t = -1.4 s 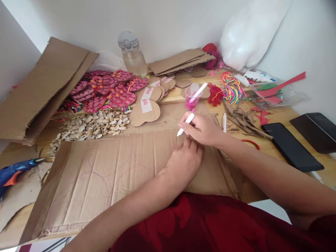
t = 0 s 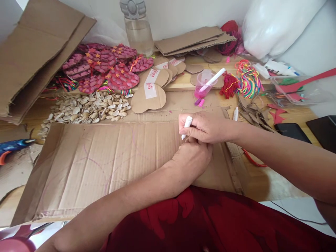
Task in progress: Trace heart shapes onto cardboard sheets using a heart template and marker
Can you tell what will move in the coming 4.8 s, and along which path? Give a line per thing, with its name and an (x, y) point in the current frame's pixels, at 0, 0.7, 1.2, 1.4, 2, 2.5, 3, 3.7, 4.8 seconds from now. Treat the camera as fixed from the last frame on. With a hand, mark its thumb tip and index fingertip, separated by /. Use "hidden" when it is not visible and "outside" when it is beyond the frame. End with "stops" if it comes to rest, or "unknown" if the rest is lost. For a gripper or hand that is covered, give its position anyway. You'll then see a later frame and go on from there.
white marker: (186, 127) (184, 127) (185, 121) (185, 117) (185, 119) (194, 112) (195, 112) (202, 113) (204, 114)
left hand: (197, 148)/(199, 144) (196, 147)/(198, 142) (198, 145)/(200, 139) (198, 145)/(201, 137) (199, 144)/(203, 137) (200, 144)/(203, 137) (200, 144)/(202, 136) (199, 145)/(203, 136) (201, 144)/(204, 134)
right hand: (179, 131)/(186, 132) (178, 132)/(184, 133) (179, 126)/(185, 127) (179, 121)/(184, 122) (179, 121)/(184, 123) (187, 115)/(193, 117) (189, 114)/(194, 116) (195, 115)/(200, 116) (198, 114)/(204, 116)

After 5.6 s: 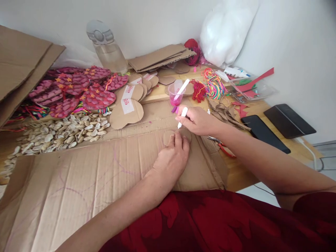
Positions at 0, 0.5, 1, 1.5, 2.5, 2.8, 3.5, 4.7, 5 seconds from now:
white marker: (182, 118) (188, 117) (186, 117) (196, 122) (199, 128) (199, 127) (197, 125) (192, 129) (191, 130)
left hand: (178, 148)/(183, 136) (177, 148)/(184, 136) (178, 147)/(184, 135) (177, 146)/(184, 135) (180, 146)/(185, 137) (180, 146)/(185, 138) (180, 147)/(185, 137) (180, 144)/(184, 141) (172, 141)/(179, 143)
right hand: (176, 119)/(182, 120) (182, 119)/(188, 120) (182, 119)/(186, 120) (190, 123)/(196, 125) (193, 127)/(196, 130) (194, 126)/(198, 130) (192, 124)/(195, 127) (189, 138)/(188, 133) (190, 139)/(186, 134)

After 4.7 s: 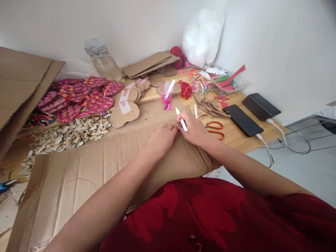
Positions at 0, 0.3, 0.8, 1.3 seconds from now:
white marker: (181, 120) (181, 121) (180, 121) (195, 112)
left hand: (172, 134)/(176, 132) (166, 132)/(172, 134) (165, 130)/(176, 131) (168, 134)/(177, 132)
right hand: (180, 127)/(178, 123) (180, 129)/(176, 125) (180, 129)/(176, 126) (188, 114)/(188, 113)

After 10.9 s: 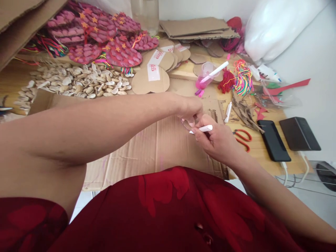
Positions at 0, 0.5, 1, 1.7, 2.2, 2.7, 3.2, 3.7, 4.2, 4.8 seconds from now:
white marker: (201, 130) (203, 131) (206, 131) (211, 135) (218, 135) (215, 137) (213, 138) (239, 136) (230, 135) (233, 135)
cardboard heart template: (191, 122) (191, 122) (191, 122) (191, 122) (191, 122) (191, 122) (191, 122) (191, 122) (189, 118) (169, 125)
right hand: (192, 129)/(198, 131) (195, 132)/(200, 134) (197, 132)/(201, 135) (203, 135)/(206, 138) (209, 134)/(211, 139) (206, 137)/(207, 139) (205, 137)/(208, 141) (233, 133)/(229, 132) (224, 137)/(221, 133) (227, 137)/(225, 132)

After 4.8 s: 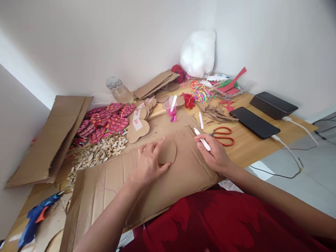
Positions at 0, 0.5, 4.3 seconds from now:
cardboard heart template: (165, 152) (166, 164) (182, 122)
large creased cardboard sheet: (144, 178) (144, 178) (92, 135)
left hand: (167, 162)/(164, 138) (164, 172)/(158, 153) (27, 244)/(19, 247)

